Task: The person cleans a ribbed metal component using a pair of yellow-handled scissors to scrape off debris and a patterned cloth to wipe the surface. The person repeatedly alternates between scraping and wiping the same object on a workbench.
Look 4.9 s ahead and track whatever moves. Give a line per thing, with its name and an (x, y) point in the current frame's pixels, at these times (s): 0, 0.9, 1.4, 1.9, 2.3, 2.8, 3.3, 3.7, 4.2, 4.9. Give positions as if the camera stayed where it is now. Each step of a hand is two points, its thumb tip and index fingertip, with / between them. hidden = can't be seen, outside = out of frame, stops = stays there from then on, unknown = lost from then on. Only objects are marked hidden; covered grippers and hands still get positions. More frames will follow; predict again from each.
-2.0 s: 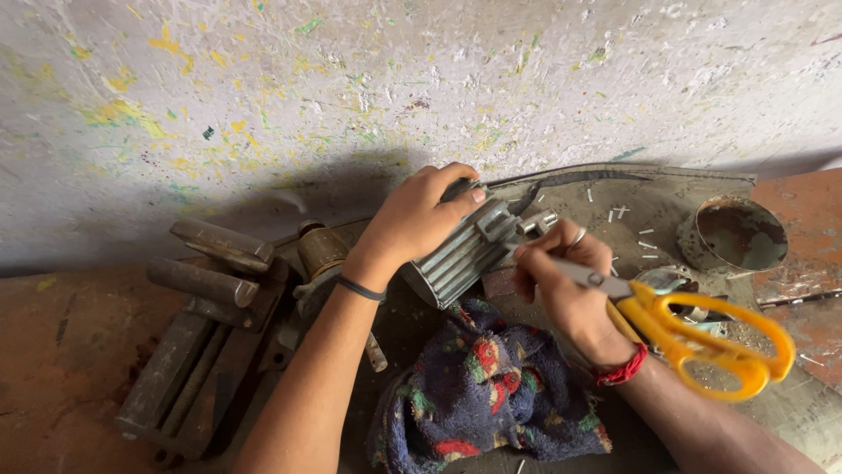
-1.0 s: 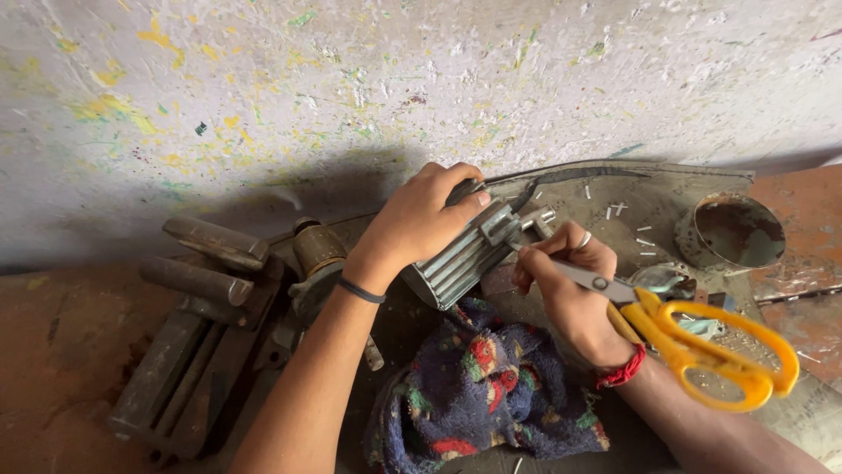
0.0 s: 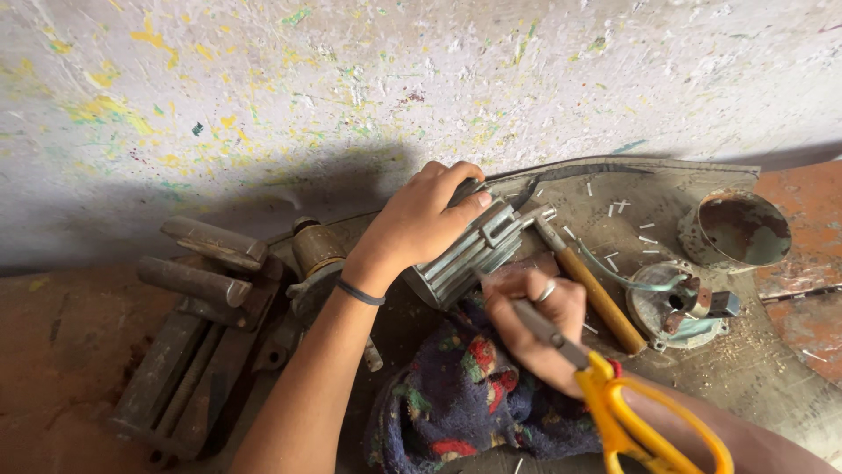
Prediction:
yellow-handled scissors: (592, 370) (605, 347) (588, 366) (604, 345) (595, 363) (595, 349) (600, 352) (599, 354) (591, 357) (607, 348)
right hand: (506, 285)/(511, 298) (497, 279)/(502, 291) (477, 299)/(488, 306) (483, 290)/(490, 298) (482, 297)/(491, 301) (476, 287)/(485, 287) (484, 279)/(491, 287) (489, 277)/(494, 278) (490, 272)/(498, 270) (498, 264)/(504, 264)

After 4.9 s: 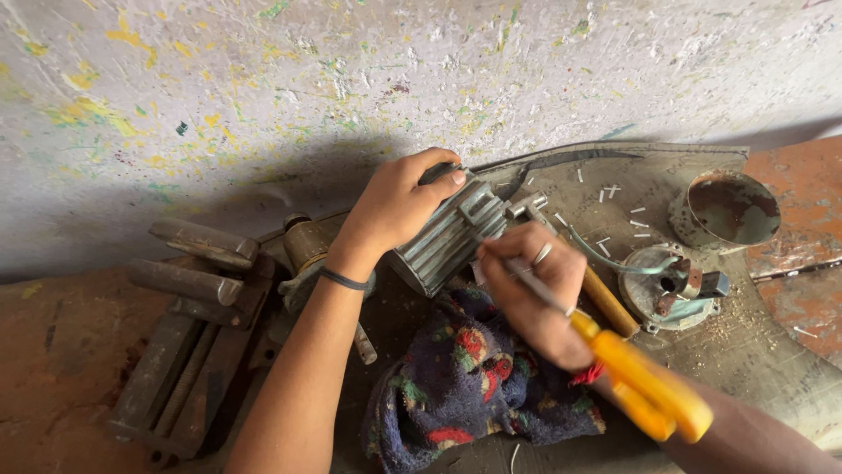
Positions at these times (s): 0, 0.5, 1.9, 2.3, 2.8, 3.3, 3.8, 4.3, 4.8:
yellow-handled scissors: (589, 330) (554, 372) (566, 331) (561, 335) (587, 311) (593, 314) (627, 266) (634, 290) (621, 273)
left hand: (463, 175)/(456, 161) (463, 176)/(456, 161) (449, 170)/(448, 156) (446, 168)/(444, 157) (446, 169)/(444, 159) (448, 168)/(445, 157) (459, 174)/(452, 162) stops
right hand: (481, 252)/(486, 252) (449, 289)/(450, 293) (481, 248)/(487, 245) (477, 244)/(485, 247) (496, 239)/(498, 241) (494, 238)/(497, 237) (507, 222)/(513, 227) (521, 220)/(527, 223) (510, 224)/(515, 226)

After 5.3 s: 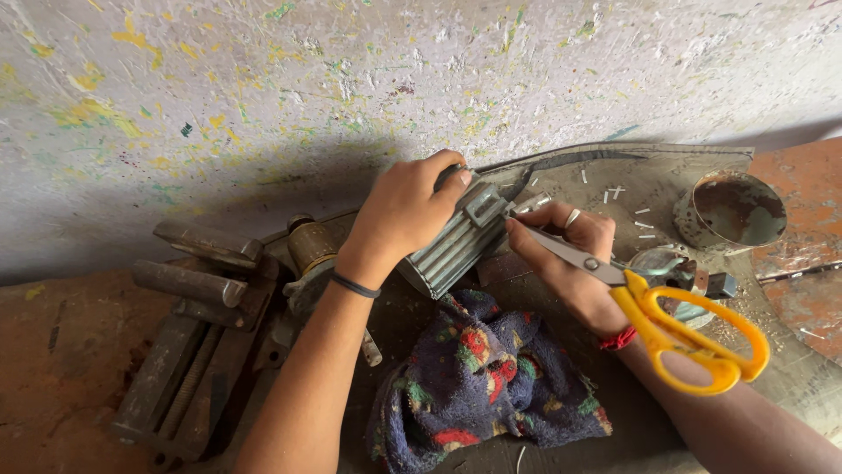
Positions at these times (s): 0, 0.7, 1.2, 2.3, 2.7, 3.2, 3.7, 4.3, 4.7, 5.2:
yellow-handled scissors: (628, 284) (612, 321) (607, 311) (611, 276) (621, 263) (586, 305) (575, 309) (629, 367) (562, 157) (507, 215)
left hand: (467, 174)/(461, 166) (462, 171)/(457, 160) (463, 173)/(458, 163) (475, 187)/(467, 170) (475, 187)/(467, 172) (475, 187)/(467, 171) (476, 187)/(468, 170) (472, 178)/(466, 168) (464, 173)/(453, 153) (464, 172)/(449, 153)
right hand: (512, 227)/(516, 224) (499, 236)/(502, 234) (506, 229)/(506, 227) (502, 249)/(501, 270) (510, 240)/(504, 259) (480, 273)/(481, 290) (464, 285)/(473, 297) (541, 267)/(532, 268) (618, 207)/(614, 218) (565, 271)/(553, 224)

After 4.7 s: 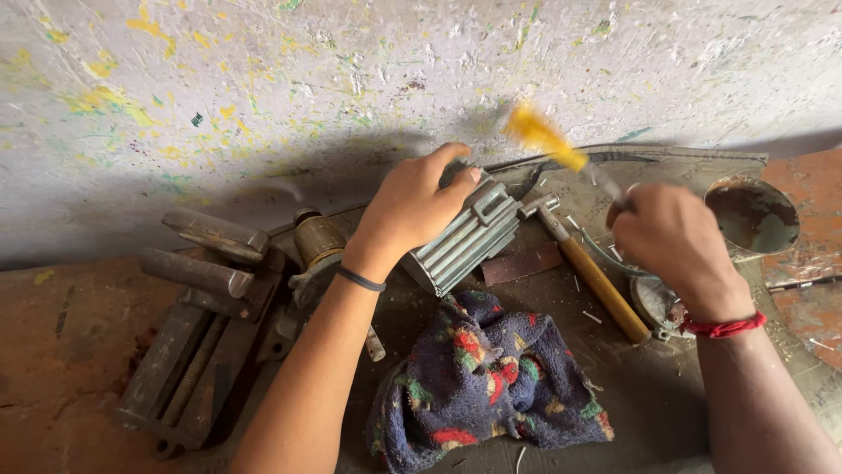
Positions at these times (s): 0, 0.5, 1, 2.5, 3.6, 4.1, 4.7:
yellow-handled scissors: (576, 161) (525, 219) stops
dark blue patterned cloth: (482, 378) (482, 378) (484, 325) (473, 347) (486, 336) (467, 377) (479, 358)
right hand: (628, 212)/(623, 223) (573, 275)/(562, 228) (548, 236)/(546, 218) (496, 256)/(488, 231) (511, 234)/(514, 222) (474, 301)/(450, 277) (492, 256)/(484, 244)

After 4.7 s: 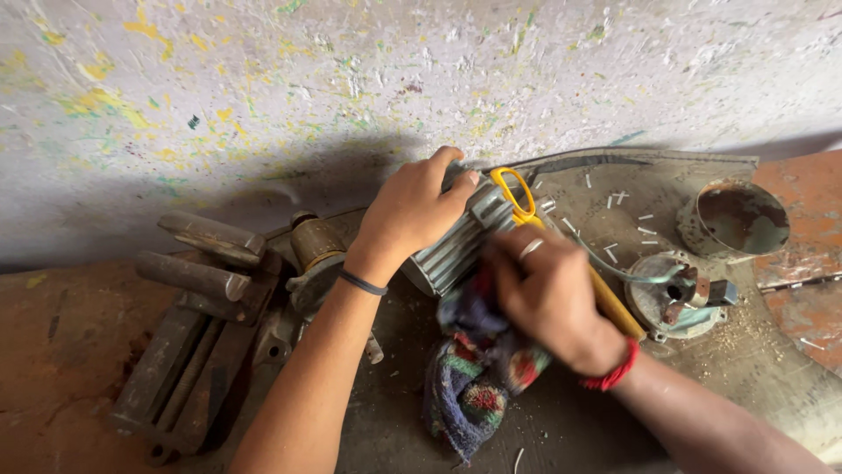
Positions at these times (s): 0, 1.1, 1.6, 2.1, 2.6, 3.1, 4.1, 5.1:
yellow-handled scissors: (529, 221) (529, 221) (529, 221) (529, 221) (529, 221) (529, 221) (546, 233) (543, 236)
dark blue patterned cloth: (480, 359) (491, 361) (483, 374) (492, 364) (483, 368) (467, 377) (507, 377) (507, 377)
right hand: (495, 259)/(487, 246) (499, 261)/(496, 243) (451, 321)/(440, 298) (505, 259)/(500, 244) (485, 269)/(472, 243) (477, 297)/(447, 277) (558, 275)/(579, 275) (559, 306)/(588, 286)

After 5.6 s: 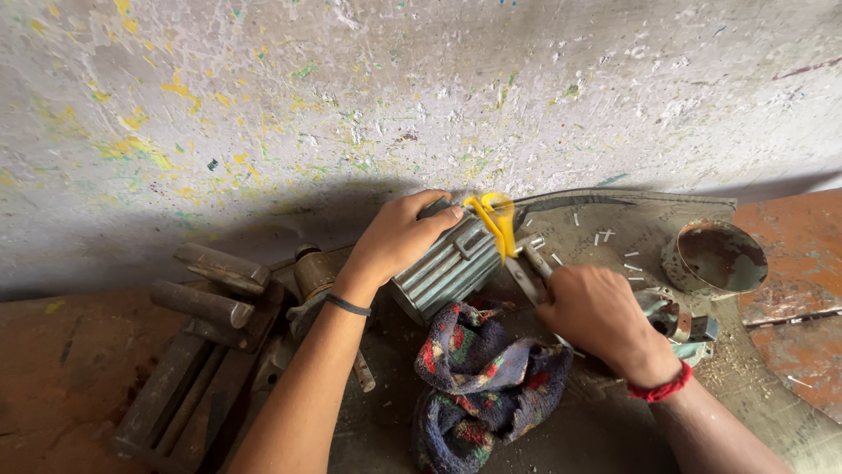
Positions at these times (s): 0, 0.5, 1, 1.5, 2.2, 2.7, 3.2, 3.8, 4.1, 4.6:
yellow-handled scissors: (509, 255) (495, 259) (580, 172) (581, 362) (568, 387) (578, 391) (594, 371) (592, 371) (593, 359) (556, 402)
left hand: (458, 214)/(445, 198) (459, 213)/(446, 198) (462, 218)/(447, 199) (475, 246)/(464, 212) (478, 237)/(463, 213) stops
right hand: (543, 306)/(562, 304) (514, 313)/(517, 309) (560, 269)/(556, 266) (515, 315)/(516, 309) (489, 312)/(479, 304) (501, 309)/(492, 311) (500, 297)/(496, 301) (499, 304)/(490, 304) (494, 300)/(489, 297) (473, 318)/(474, 311)

